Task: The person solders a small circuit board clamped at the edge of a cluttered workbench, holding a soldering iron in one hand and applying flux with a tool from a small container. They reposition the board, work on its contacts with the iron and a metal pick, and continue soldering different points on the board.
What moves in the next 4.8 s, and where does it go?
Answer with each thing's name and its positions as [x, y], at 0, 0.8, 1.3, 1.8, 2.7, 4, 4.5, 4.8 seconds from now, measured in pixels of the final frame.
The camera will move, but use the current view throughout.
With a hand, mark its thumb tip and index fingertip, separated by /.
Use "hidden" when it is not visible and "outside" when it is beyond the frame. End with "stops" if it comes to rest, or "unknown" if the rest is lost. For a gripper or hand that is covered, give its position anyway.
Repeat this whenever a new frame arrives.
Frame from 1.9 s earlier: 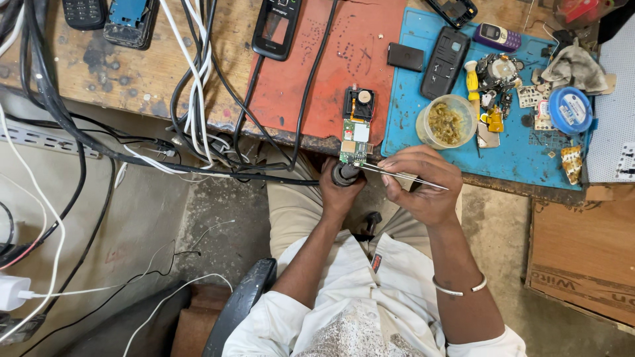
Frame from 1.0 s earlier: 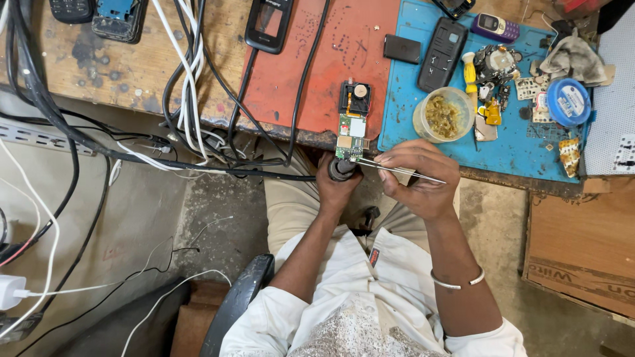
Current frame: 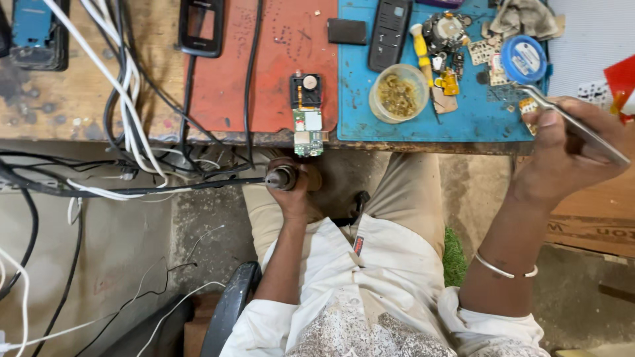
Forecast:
hot air soldering gun: [281, 178] [282, 177] [289, 177] [296, 178] [291, 189] [296, 192] [277, 203] [252, 219]
metal tweezers: [575, 124] [597, 116] [464, 47] outside [332, 11] hidden hidden hidden
left hand: [303, 170]/[292, 165] [305, 173]/[292, 166] [311, 170]/[297, 167] [316, 173]/[301, 166] [312, 178]/[296, 175] [316, 178]/[300, 176] [295, 173]/[283, 179] [280, 183]/[268, 183]
right hand: [549, 111]/[568, 108] [579, 100]/[602, 95] outside outside [332, 40]/[321, 17] unknown

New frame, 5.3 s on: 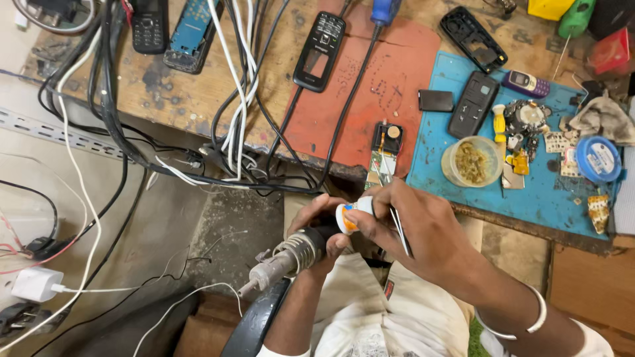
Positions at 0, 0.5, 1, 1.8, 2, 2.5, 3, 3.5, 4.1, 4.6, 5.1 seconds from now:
hot air soldering gun: [296, 252] [268, 246] [264, 245] [262, 246] [261, 249] [273, 249] [283, 252] [279, 250] [307, 251] [328, 251] [360, 221]
metal tweezers: [396, 218] [355, 224] [364, 216] [424, 76] [407, 115] [363, 218] [378, 230] [442, 211] [409, 199] [426, 211] [441, 222]
small white jar with orange label: [351, 217] [322, 225] [318, 224] [317, 218] [318, 222] [327, 225] [340, 232] [336, 222] [361, 235] hidden hidden
small white jar lid: [367, 207] [341, 223] [339, 225] [405, 87] [412, 51] [412, 51] [412, 51] [412, 51] [412, 51] [412, 51] hidden
thin metal pick: hidden hidden hidden hidden hidden hidden hidden [377, 218] [361, 190] [375, 195] [386, 198]
left hand: [346, 242]/[324, 196] [308, 239]/[313, 210] [305, 234]/[308, 207] [304, 233]/[304, 203] [306, 240]/[304, 204] [319, 242]/[319, 208] [334, 246]/[332, 214] [330, 241]/[323, 207] [358, 259]/[337, 217] [378, 247]/[348, 226] [381, 221]/[363, 207]
right hand: [354, 216]/[384, 208] [355, 258]/[358, 252] [339, 246]/[363, 228] [405, 108]/[423, 81] [408, 52]/[425, 37] [363, 245]/[369, 237] [381, 260]/[388, 253] [396, 220]/[430, 223] [381, 192]/[409, 192] unknown

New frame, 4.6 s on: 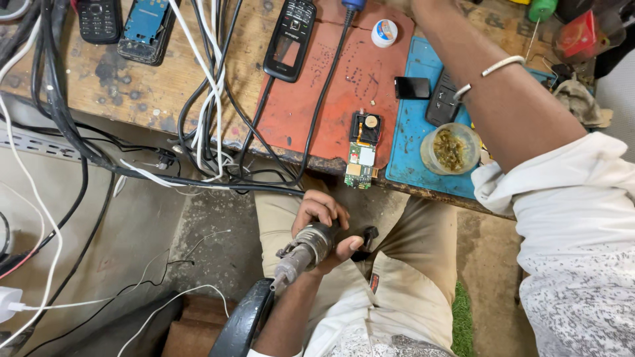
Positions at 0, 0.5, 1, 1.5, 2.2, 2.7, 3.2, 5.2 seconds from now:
hot air soldering gun: [310, 248] [342, 214] [346, 194] stops
metal tweezers: [407, 202] [422, 211] [434, 219] [426, 215] [425, 217] [431, 219] [437, 219] [456, 77]
thin metal pick: [355, 187] [366, 190] [376, 192] [372, 190] [374, 190] [378, 189] [381, 187] hidden
left hand: [361, 240]/[329, 221] [364, 213]/[344, 200] [363, 198]/[347, 185] [368, 196]/[349, 180] stops

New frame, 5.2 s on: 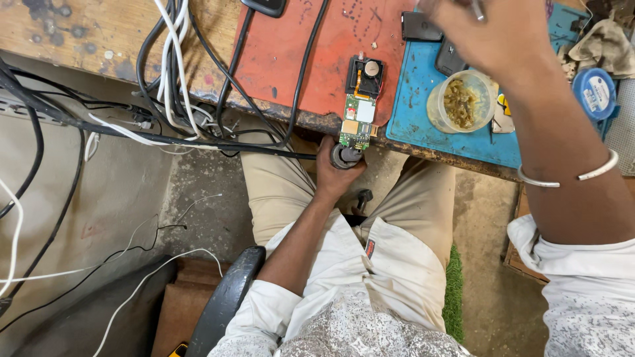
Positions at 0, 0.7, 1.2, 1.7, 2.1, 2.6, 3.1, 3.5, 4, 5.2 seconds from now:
metal tweezers: [477, 10] [402, 46] [450, 143] [435, 148] [438, 140] [520, 177] [488, 170] [478, 167] [468, 165] [416, 168]
right hand: [434, 14]/[438, 5] [384, 48]/[390, 35] [422, 137]/[434, 139] [431, 149]/[426, 142] [434, 147]/[428, 142] [536, 190]/[511, 145] [471, 161]/[483, 152] [460, 159]/[474, 151] [449, 155]/[460, 151] [394, 161]/[402, 154]

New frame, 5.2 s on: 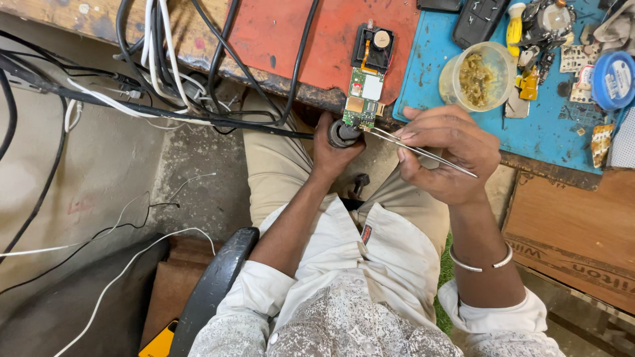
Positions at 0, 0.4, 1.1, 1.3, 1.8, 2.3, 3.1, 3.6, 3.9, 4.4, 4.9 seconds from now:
hot air soldering gun: [344, 133] [346, 134] [348, 134] [347, 134] [348, 134] [348, 134] [344, 134] [302, 139] [306, 129] [305, 121] [305, 124]
left hand: [366, 140]/[346, 117] [367, 140]/[345, 119] [368, 141]/[347, 118] [368, 142]/[347, 119] [369, 143]/[347, 118] [368, 142]/[348, 118] [364, 141]/[346, 117] [341, 137]/[337, 123] [348, 128]/[340, 122] stops

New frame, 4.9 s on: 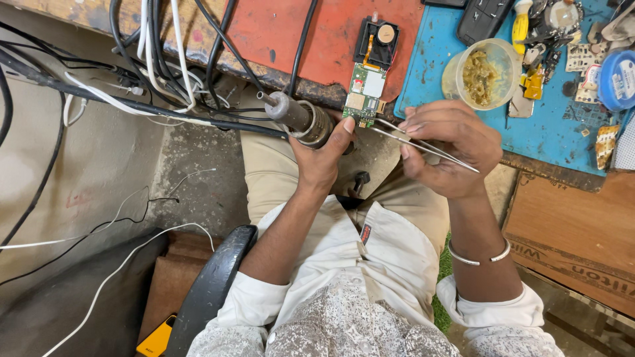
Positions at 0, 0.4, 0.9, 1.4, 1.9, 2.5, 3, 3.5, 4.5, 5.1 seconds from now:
hot air soldering gun: [305, 120] [331, 150] [344, 130] stops
metal tweezers: [425, 147] [412, 102] [434, 111] [429, 118] [424, 121] [433, 118] [530, 109] [433, 77] [408, 82] [391, 97]
left hand: [348, 122]/[340, 119] [359, 144]/[346, 138] [363, 136]/[353, 120] stops
right hand: [402, 136]/[414, 127] [386, 105]/[393, 92] [393, 117]/[406, 110] [391, 121]/[400, 112] [385, 125]/[396, 116] [396, 119]/[404, 108] [458, 106]/[498, 55] [411, 80]/[415, 61] [385, 107]/[384, 90] [376, 123]/[374, 107]

